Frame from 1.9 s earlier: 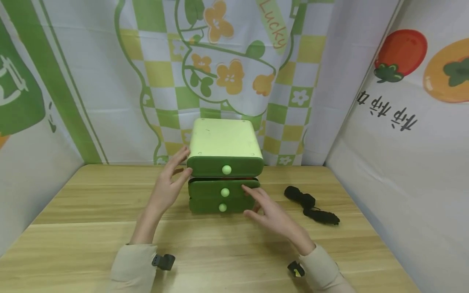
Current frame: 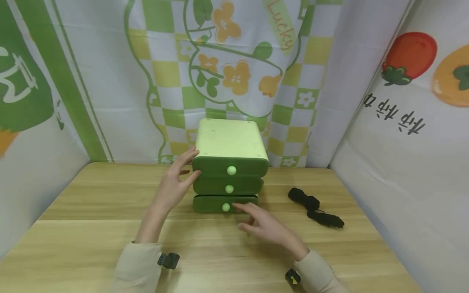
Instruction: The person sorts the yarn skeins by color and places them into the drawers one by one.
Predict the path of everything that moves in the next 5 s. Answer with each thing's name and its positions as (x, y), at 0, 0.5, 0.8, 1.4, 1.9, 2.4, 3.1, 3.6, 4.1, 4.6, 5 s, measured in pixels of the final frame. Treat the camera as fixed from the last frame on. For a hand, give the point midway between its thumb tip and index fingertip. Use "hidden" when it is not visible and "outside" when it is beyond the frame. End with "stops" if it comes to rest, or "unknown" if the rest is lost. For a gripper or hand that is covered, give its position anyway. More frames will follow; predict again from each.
green drawer with round knob: (226, 205) (226, 205) (226, 205) (226, 205) (226, 208) (228, 216) (227, 224) stops
right hand: (229, 213) (225, 211) (222, 209) (220, 209) (221, 214) (223, 225) (222, 240) (224, 240) (238, 228) (262, 208) (274, 200)

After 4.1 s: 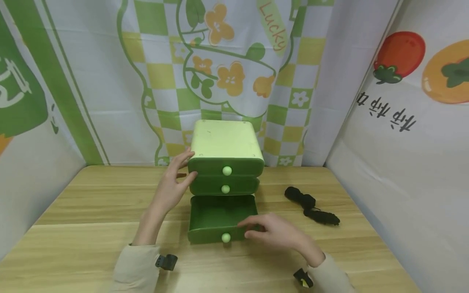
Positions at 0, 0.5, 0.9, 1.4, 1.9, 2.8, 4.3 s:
right hand: (235, 228) (258, 207) (270, 199) (291, 195) (299, 199) (308, 212) (302, 208)

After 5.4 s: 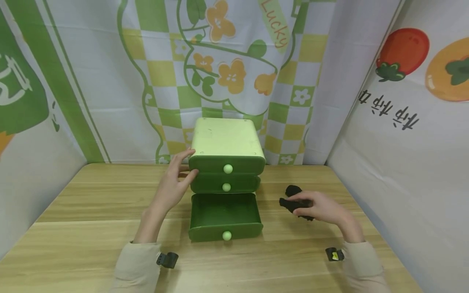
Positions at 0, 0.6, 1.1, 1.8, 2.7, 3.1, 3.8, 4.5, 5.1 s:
thin black yarn skein: (297, 208) (279, 210) (264, 214) (253, 215) (244, 221) stops
right hand: (281, 205) (266, 209) (251, 213) (241, 214) (249, 207) (252, 210) (254, 209) (256, 210) (267, 201)

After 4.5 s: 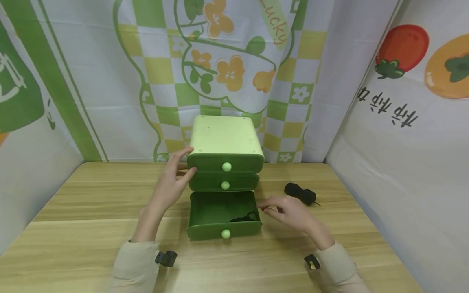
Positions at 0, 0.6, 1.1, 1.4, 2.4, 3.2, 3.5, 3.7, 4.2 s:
right hand: (255, 208) (266, 199) (278, 193) (285, 190) (296, 191) (296, 198) (295, 200) (295, 199) (295, 195)

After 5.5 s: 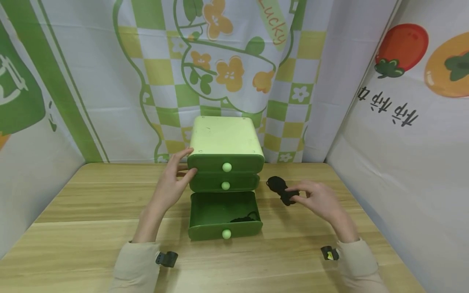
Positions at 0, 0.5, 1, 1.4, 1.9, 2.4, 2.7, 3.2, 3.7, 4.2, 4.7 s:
thick black yarn skein: (283, 190) (269, 197) (259, 204) (249, 206) (244, 208) (243, 210) (241, 209) (240, 206) stops
right hand: (280, 193) (268, 201) (256, 207) (247, 208) (243, 210) (246, 210) (244, 212) (242, 212) (238, 213) (232, 223) (224, 238)

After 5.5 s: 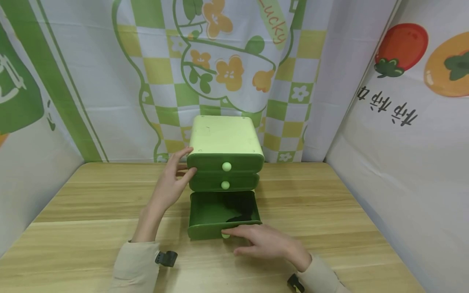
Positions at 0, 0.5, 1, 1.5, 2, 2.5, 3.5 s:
green drawer with round knob: (225, 220) (225, 218) (224, 214) (224, 209) (224, 206) (223, 202) (223, 200)
right hand: (221, 239) (222, 238) (226, 228) (231, 219) (236, 210) (223, 208) (222, 205)

